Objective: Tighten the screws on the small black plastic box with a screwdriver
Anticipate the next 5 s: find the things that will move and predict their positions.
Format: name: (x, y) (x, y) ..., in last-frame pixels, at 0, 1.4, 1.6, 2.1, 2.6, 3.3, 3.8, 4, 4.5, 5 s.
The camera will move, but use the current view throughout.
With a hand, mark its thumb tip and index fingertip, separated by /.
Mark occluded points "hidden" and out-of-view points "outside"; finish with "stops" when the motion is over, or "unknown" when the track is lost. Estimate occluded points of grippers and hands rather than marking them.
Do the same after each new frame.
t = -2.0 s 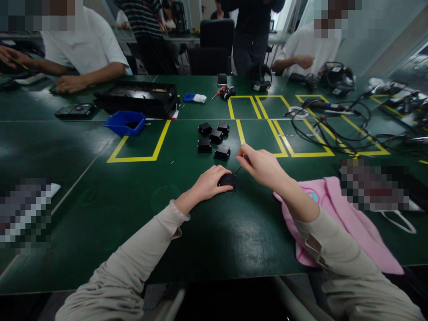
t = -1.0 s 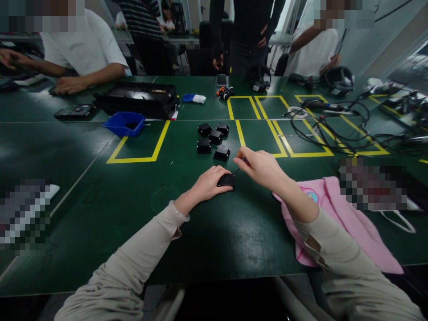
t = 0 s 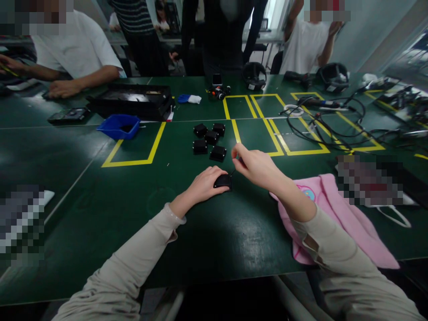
small screwdriver: (238, 163) (239, 158) (241, 158) (244, 152) (241, 152) (243, 151) (246, 152) (247, 148) (248, 152) (235, 162)
left hand: (229, 189)/(228, 177) (231, 175)/(231, 172) (231, 174)/(230, 172) (180, 164)/(179, 167) (173, 162)/(172, 161) (224, 186)/(232, 177) (220, 186)/(226, 173) (215, 188)/(230, 172) (219, 185)/(218, 174) (222, 185)/(221, 175)
right hand: (235, 160)/(233, 157) (235, 161)/(235, 158) (238, 159)/(236, 156) (242, 147)/(245, 148) (238, 150)/(241, 152) (242, 149)/(244, 150) (241, 149)/(244, 153) (242, 150)/(243, 151) (241, 146)/(247, 151) (228, 161)/(231, 164)

